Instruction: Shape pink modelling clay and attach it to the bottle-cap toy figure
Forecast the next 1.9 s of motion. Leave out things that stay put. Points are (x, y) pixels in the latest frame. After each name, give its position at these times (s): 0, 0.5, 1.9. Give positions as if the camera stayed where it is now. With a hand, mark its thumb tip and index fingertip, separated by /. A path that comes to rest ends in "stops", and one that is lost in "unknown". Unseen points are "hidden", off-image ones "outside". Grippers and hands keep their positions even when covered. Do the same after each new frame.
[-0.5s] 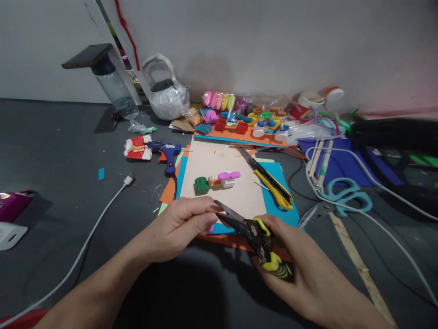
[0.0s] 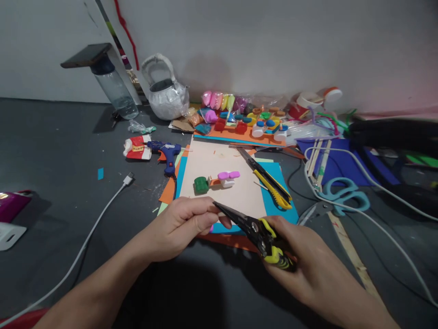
black and yellow snips: (259, 235) (257, 235) (262, 222)
left hand: (219, 214)/(218, 235) (217, 212)/(205, 233) (206, 205)/(219, 204)
right hand: (268, 250)/(256, 235) (265, 258)/(250, 234) (269, 238)/(276, 229)

